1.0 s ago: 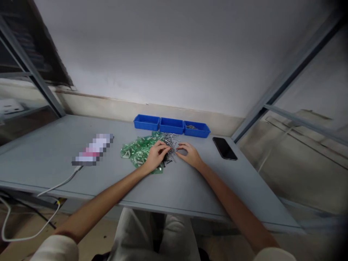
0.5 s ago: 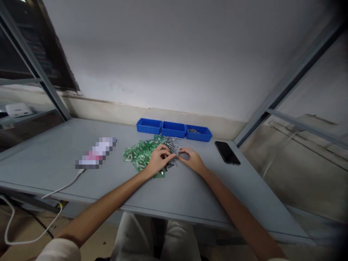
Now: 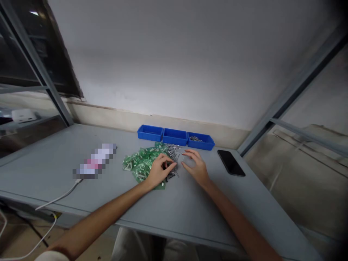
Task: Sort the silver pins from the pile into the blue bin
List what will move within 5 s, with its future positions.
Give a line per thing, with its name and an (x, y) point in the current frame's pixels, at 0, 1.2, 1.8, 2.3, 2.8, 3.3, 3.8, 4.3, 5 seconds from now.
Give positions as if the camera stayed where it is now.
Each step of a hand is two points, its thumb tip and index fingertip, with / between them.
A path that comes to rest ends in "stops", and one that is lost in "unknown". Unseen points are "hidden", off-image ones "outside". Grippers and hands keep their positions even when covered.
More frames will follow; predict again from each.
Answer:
silver pin: hidden hidden (176, 163) (178, 160) (201, 142) hidden hidden hidden hidden
left hand: (175, 163)/(174, 163) (173, 161)/(174, 161) (174, 163)/(174, 161) (176, 167)/(174, 161) (172, 167)/(174, 168) (176, 173)/(171, 173) (175, 170)/(172, 171) (173, 167)/(172, 169) (172, 156)/(172, 162)
right hand: (183, 161)/(182, 154) (179, 169)/(176, 157) (179, 165)/(176, 164) (184, 159)/(183, 158) (202, 143)/(202, 142) (181, 155)/(180, 149) (181, 156)/(179, 156) (183, 156)/(180, 153) (176, 169)/(171, 165)

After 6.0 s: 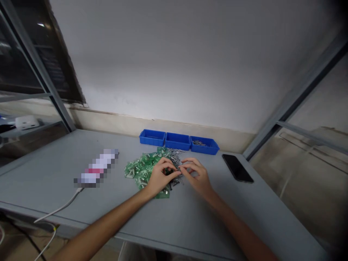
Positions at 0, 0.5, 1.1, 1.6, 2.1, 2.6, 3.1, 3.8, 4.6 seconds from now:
silver pin: (179, 169) (180, 168) (175, 169) (178, 166) (200, 152) hidden hidden hidden hidden
left hand: (181, 172)/(177, 172) (181, 173)/(178, 171) (177, 167)/(176, 167) (179, 169)/(175, 165) (178, 171)/(179, 172) (177, 170)/(173, 174) (170, 161)/(169, 167) (162, 158)/(161, 163) (165, 164)/(163, 169)
right hand: (182, 168)/(180, 168) (182, 167)/(181, 168) (173, 173)/(173, 176) (182, 164)/(180, 164) (201, 153)/(199, 152) (192, 155)/(192, 149) (181, 172)/(182, 162) (186, 170)/(185, 164) (188, 174)/(184, 167)

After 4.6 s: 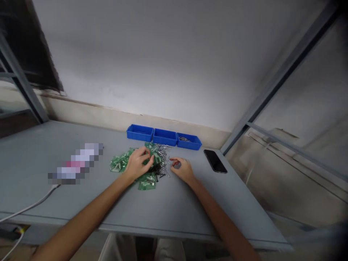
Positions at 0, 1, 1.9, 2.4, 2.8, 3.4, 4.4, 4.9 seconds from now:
silver pin: hidden hidden (164, 161) (181, 147) (168, 153) (166, 144) (161, 149) (162, 149)
left hand: (152, 157)/(151, 162) (166, 173)/(168, 174) (164, 164)/(163, 169) (167, 161)/(168, 162) (166, 154)/(167, 154) (163, 153)/(162, 147) (160, 150)/(160, 151) (159, 151)/(159, 150)
right hand: (173, 167)/(170, 160) (177, 164)/(173, 159) (165, 166)/(163, 162) (181, 151)/(179, 148) (169, 156)/(169, 151) (173, 148)/(170, 144) (162, 150)/(162, 152) (164, 149)/(164, 150)

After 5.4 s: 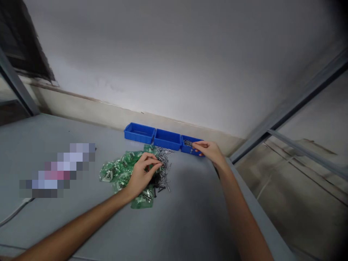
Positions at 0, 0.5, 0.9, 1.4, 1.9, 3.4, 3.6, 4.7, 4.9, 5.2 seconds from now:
left hand: (161, 164)/(162, 164) (164, 167)/(158, 170) (163, 165)/(159, 171) (163, 166)/(161, 172) (161, 163)/(158, 169) (160, 165)/(160, 163) (158, 165)/(159, 165) (166, 171)/(164, 164) (165, 170)/(164, 166) (166, 174)/(166, 172)
right hand: (193, 143)/(193, 144) (181, 159)/(179, 154) (173, 178)/(169, 155) (169, 166)/(169, 161) (174, 165)/(172, 165) (167, 164)/(164, 165) (164, 168)/(164, 170) (193, 142)/(192, 138) (182, 154)/(179, 149) (174, 160)/(170, 153)

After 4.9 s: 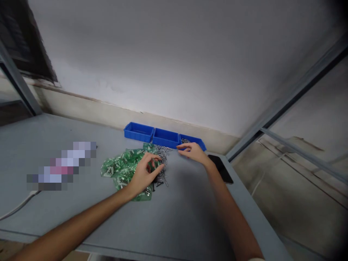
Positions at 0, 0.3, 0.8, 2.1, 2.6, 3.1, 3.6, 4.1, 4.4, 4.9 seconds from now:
silver pin: hidden hidden hidden (158, 155) (156, 158) (164, 168) stops
left hand: (163, 165)/(161, 161) (164, 169)/(164, 167) (174, 197)/(174, 191) (158, 158)/(159, 161) (157, 160)/(159, 161) (161, 170)/(161, 169) (159, 165)/(161, 166) (161, 168)/(163, 167) stops
right hand: (179, 152)/(176, 147) (171, 157)/(168, 150) (171, 155)/(169, 152) (159, 162)/(156, 152) (158, 162)/(155, 158) (167, 163)/(166, 165) (166, 165)/(165, 169) (160, 171)/(160, 173) (161, 172)/(161, 175) (166, 169)/(164, 168)

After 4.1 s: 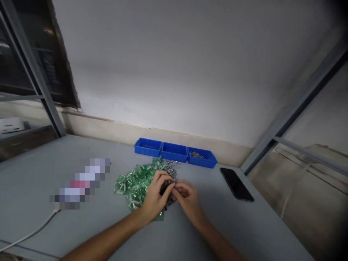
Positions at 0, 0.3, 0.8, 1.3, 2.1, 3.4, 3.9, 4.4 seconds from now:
silver pin: (175, 183) (174, 184) (176, 183) (174, 187) (174, 187) (186, 166) hidden hidden
left hand: (172, 184)/(174, 183) (172, 183)/(172, 183) (171, 183)/(174, 183) (173, 186)/(174, 187) (173, 185)/(174, 187) (174, 195)/(171, 195) (174, 192)/(176, 193) (179, 200)/(170, 199)
right hand: (172, 187)/(172, 189) (172, 189)/(172, 191) (178, 184)/(175, 184) (171, 193)/(169, 196) (174, 192)/(173, 193) (189, 169)/(188, 164) (183, 175)/(181, 169) (180, 177)/(175, 170)

